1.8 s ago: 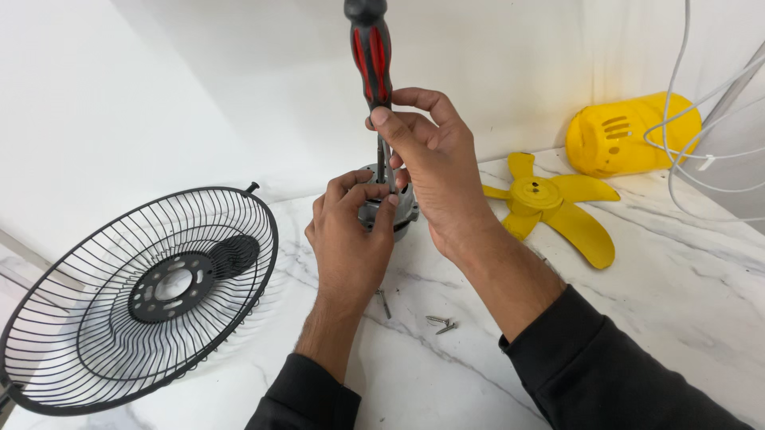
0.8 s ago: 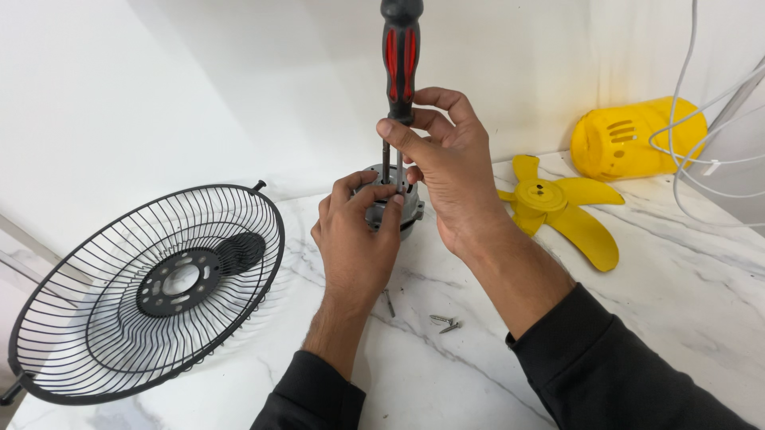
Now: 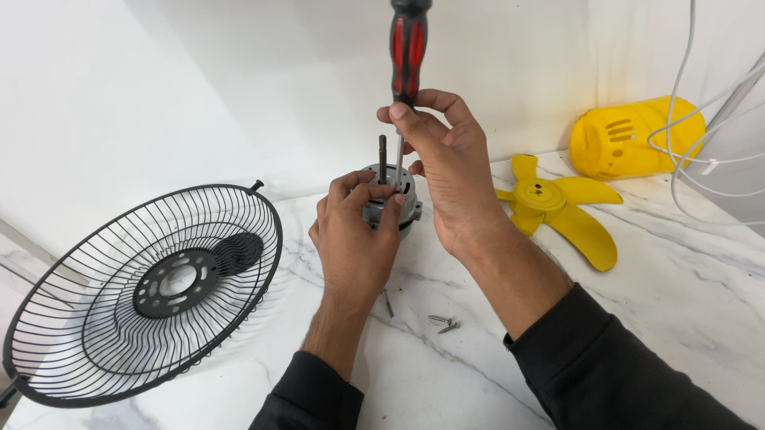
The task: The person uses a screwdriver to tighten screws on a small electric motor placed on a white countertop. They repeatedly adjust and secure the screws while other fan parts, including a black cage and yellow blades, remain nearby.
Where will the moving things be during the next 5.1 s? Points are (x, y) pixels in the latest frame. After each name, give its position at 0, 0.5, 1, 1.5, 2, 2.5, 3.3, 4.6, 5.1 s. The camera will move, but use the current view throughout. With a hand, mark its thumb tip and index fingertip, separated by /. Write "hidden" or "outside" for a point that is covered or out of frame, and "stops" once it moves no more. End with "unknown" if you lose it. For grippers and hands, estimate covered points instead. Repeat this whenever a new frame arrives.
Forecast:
red and black screwdriver: (405, 91) (404, 91) (412, 95) (397, 95) (393, 89) (420, 84) (401, 88) (414, 85) (409, 87)
right hand: (394, 110)/(405, 104) (402, 105)/(393, 104) (385, 114)/(395, 114) (384, 118)/(398, 110) (399, 102)/(395, 100) (421, 95)/(427, 93) (391, 111)/(398, 100) (399, 109)/(413, 95) (399, 104)/(403, 92)

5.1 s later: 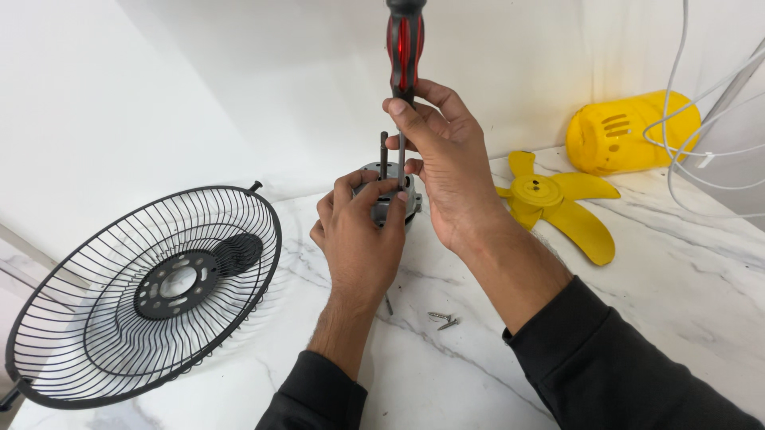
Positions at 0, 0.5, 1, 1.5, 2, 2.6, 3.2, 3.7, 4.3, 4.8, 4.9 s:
red and black screwdriver: (403, 88) (397, 90) (398, 90) (416, 91) (410, 90) (455, 76) (462, 100) (446, 116) (402, 160) (388, 166) (389, 166)
left hand: (403, 200)/(397, 187) (406, 201)/(397, 197) (404, 202)/(397, 195) (405, 201)/(398, 196) (397, 200)/(395, 191) (381, 193)/(379, 193) (378, 190)/(373, 192) (370, 190)/(359, 204) (361, 199)/(353, 203) (372, 202)/(364, 200) (370, 204)/(365, 202)
right hand: (393, 105)/(397, 93) (386, 109)/(398, 102) (389, 106)/(401, 91) (392, 107)/(407, 102) (390, 106)/(394, 98) (442, 83)/(455, 79) (451, 102)/(463, 103) (440, 111)/(445, 114) (387, 151)/(390, 159) (376, 166)/(379, 165) (376, 164)/(380, 164)

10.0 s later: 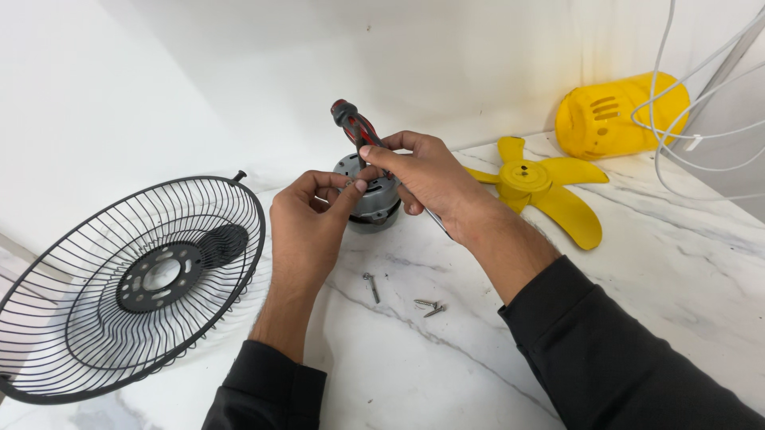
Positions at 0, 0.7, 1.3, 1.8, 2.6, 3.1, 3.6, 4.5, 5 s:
red and black screwdriver: (380, 153) (392, 156) (406, 144) (405, 140) (405, 140) (400, 146) (416, 105) (404, 70) (392, 72)
small metal screw: hidden (351, 169) (338, 169) hidden hidden (422, 272) stops
left hand: (361, 184)/(351, 190) (352, 170)/(352, 169) (347, 168)/(348, 169) (342, 160)/(341, 157) (428, 279)/(419, 257) (402, 190)/(359, 172) (389, 185)/(360, 162) (381, 192)/(374, 179) (385, 191)/(378, 183)
right hand: (366, 149)/(371, 159) (376, 145)/(379, 165) (392, 131)/(396, 141) (392, 131)/(397, 141) (386, 137)/(398, 145) (377, 146)/(396, 144) (404, 101)/(408, 109) (397, 80)/(409, 58) (388, 83)/(403, 58)

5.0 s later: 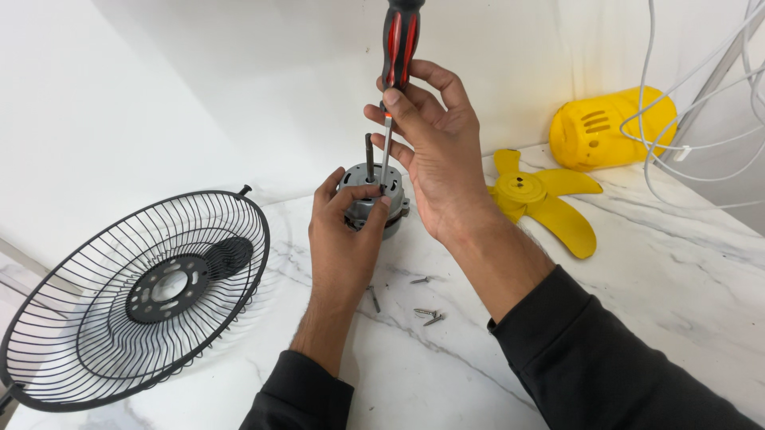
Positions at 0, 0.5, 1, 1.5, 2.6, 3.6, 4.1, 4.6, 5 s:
right hand: (389, 96)/(403, 72) (382, 99)/(395, 77) (389, 98)/(406, 80) (393, 102)/(413, 79) (386, 105)/(400, 80) (369, 110)/(377, 78) (367, 112)/(378, 88) (369, 112)/(386, 101) (369, 113)/(377, 100)

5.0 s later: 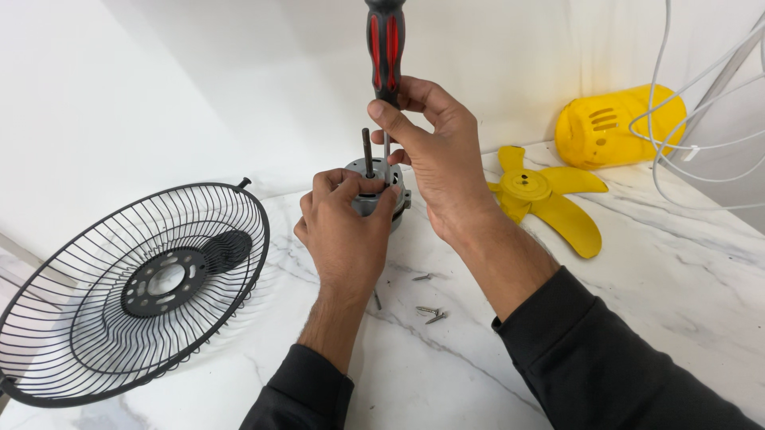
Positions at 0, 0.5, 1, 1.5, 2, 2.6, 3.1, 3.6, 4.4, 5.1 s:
right hand: (371, 107)/(379, 95) (375, 106)/(394, 96) (383, 102)/(397, 91) (385, 104)/(397, 91) (388, 101)/(395, 90) (389, 103)/(393, 83) (382, 105)/(391, 97) (380, 99)/(388, 88) stops

